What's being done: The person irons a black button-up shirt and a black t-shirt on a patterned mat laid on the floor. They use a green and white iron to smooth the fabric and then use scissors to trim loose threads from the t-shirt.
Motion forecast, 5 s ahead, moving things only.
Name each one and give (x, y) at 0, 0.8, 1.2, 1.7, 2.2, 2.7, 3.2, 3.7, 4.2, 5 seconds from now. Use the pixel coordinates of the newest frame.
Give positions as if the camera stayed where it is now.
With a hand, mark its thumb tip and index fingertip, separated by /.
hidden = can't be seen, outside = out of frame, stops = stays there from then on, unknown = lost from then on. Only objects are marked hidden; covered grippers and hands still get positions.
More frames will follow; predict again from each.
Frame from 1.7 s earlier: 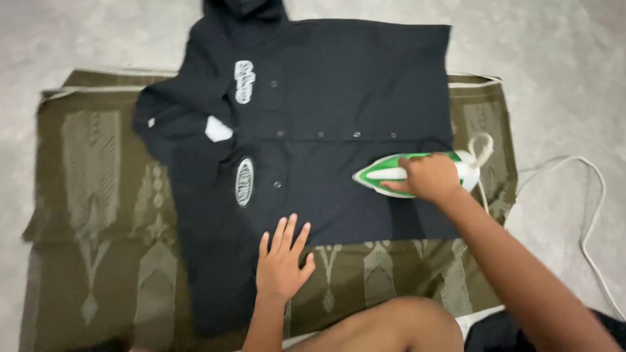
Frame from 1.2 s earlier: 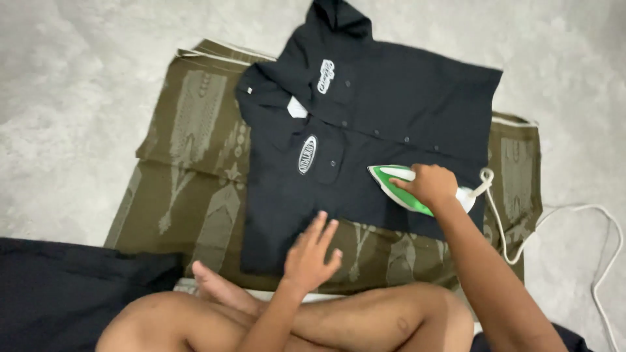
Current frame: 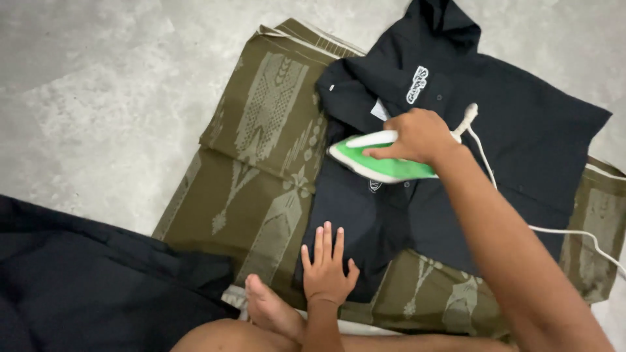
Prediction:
green and white iron: (391, 156) (419, 111) (376, 126) (375, 140) (366, 165) (369, 222) (376, 245) (378, 252) (594, 343) outside
left hand: (350, 263)/(338, 229) (260, 280)/(265, 278) (352, 267)/(342, 232) (350, 260)/(338, 227) (349, 259)/(340, 228) (296, 239)/(296, 245) (294, 252)/(295, 253) (316, 245)/(301, 241) (320, 242)/(308, 250) (267, 215)/(266, 216)
right hand: (371, 156)/(397, 143) (397, 91)/(434, 86) (350, 114)/(381, 112) (348, 138)/(375, 129) (341, 177)/(360, 160) (345, 265)/(359, 243) (349, 277)/(371, 262) (360, 289)/(377, 272) outside outside

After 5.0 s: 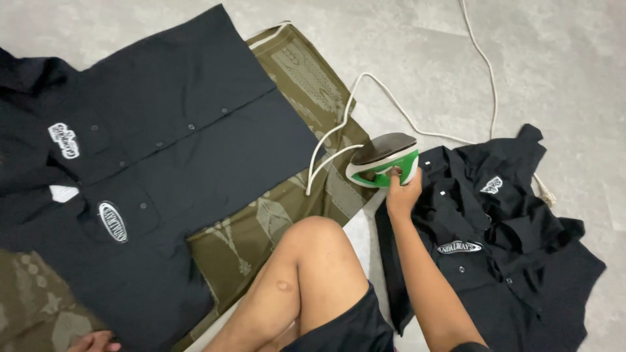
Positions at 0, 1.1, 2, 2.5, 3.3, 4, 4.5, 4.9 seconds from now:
black button-up shirt with patches: (142, 152) (130, 156) (192, 248) (228, 255) (228, 255) (198, 264) (168, 273) (168, 273)
left hand: (115, 329)/(119, 329) outside outside unknown
right hand: (394, 172)/(400, 168) (261, 153)/(258, 148) (359, 254)/(350, 253) (325, 282)/(326, 260) outside (73, 161)/(67, 153) (183, 157)/(180, 131) (228, 149)/(235, 121)

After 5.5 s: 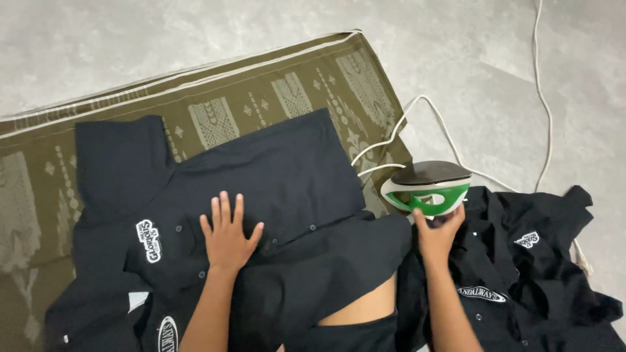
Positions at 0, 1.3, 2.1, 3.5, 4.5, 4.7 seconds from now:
green and white iron: (426, 189) (310, 192) (338, 154) (251, 183) (294, 171) (263, 180)
black button-up shirt with patches: (230, 254) (230, 254) (230, 254) (230, 254) (242, 276) (251, 273)
left hand: (259, 225)/(238, 197) (216, 254)/(193, 234) (212, 255)/(188, 234) (132, 290)/(109, 273) (112, 325)/(79, 311) (118, 321)/(86, 309)
right hand: (415, 211)/(454, 202) (308, 206)/(294, 184) (322, 154)/(321, 145) (224, 198)/(227, 181) (255, 184)/(275, 169) (222, 193)/(243, 173)

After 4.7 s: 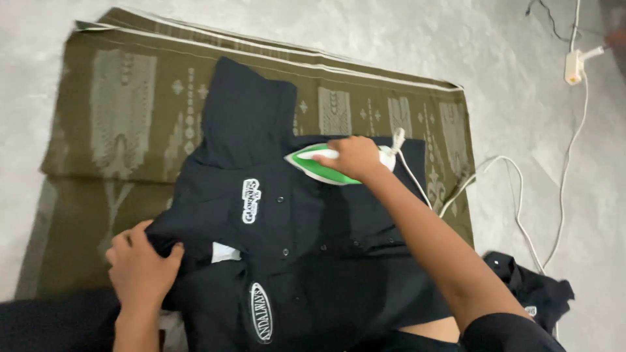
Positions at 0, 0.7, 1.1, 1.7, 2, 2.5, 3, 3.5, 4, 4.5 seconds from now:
green and white iron: (338, 162) (393, 151) (426, 155) (403, 181) (377, 197) (381, 200) (305, 195) (249, 195) (218, 189) (237, 171)
black button-up shirt with patches: (308, 244) (297, 233) (297, 233) (297, 233) (297, 233) (297, 233) (297, 233) (301, 241) stops
left hand: (174, 248)/(145, 225) (177, 220)/(157, 186) (264, 183)/(249, 157) (257, 181)/(243, 155) (257, 182)/(243, 156) (261, 185)/(246, 159) (150, 248)/(110, 221) (128, 252)/(129, 241) (118, 261)/(125, 243) (119, 259)/(127, 243)
right hand: (317, 158)/(335, 148) (375, 142)/(391, 141) (405, 147)/(418, 144) (383, 191)/(393, 182) (356, 215)/(366, 202) (365, 215)/(380, 204) (281, 200)/(299, 186) (219, 213)/(238, 191) (193, 178)/(216, 176) (204, 142)/(230, 151)

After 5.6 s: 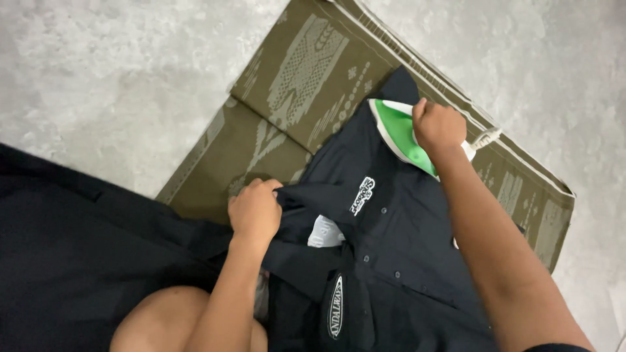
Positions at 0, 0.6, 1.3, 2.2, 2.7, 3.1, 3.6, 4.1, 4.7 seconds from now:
green and white iron: (416, 137) (417, 117) (425, 108) (541, 274) (495, 237) (543, 266) (514, 279) (496, 280) (354, 212)
left hand: (273, 195)/(280, 192) (274, 193)/(280, 191) (274, 189)/(280, 189) (371, 218)/(376, 190) (379, 224)/(382, 192) (378, 223)/(379, 192) (373, 221)/(376, 193) (333, 212)/(331, 181) (269, 186)/(269, 182)
right hand: (423, 102)/(425, 120) (427, 83)/(427, 101) (432, 79)/(434, 96) (559, 254)/(554, 271) (494, 218)/(493, 227) (547, 244)/(541, 255) (502, 272)/(505, 271) (477, 278)/(489, 270) (340, 213)/(362, 201)

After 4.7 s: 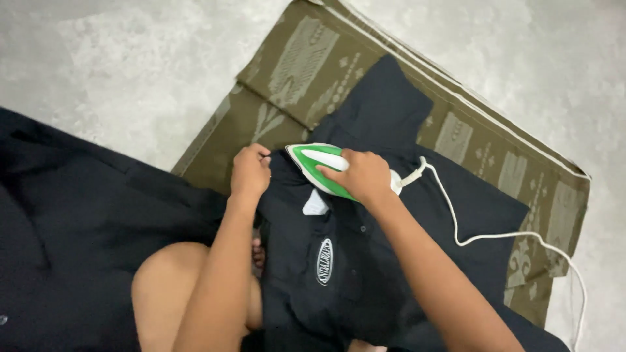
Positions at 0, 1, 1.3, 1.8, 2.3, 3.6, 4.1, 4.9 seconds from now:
green and white iron: (337, 172) (327, 171) (323, 173) (351, 181) (379, 197) (313, 159) (294, 172) (292, 195)
black button-up shirt with patches: (377, 235) (378, 229) (373, 227) (382, 230) (377, 227) (362, 217) (356, 215) (358, 223)
left hand: (267, 159)/(267, 156) (263, 158)/(266, 156) (263, 156)/(266, 155) (267, 153)/(269, 152) (365, 115)/(355, 84) (253, 171)/(247, 180) (250, 179)/(248, 186) (233, 163)/(237, 168)
right hand: (323, 171)/(345, 164) (307, 162)/(334, 158) (304, 169)/(332, 163) (331, 181)/(354, 172) (362, 194)/(382, 191) (292, 158)/(316, 151) (267, 159)/(297, 156) (272, 183)/(299, 180)

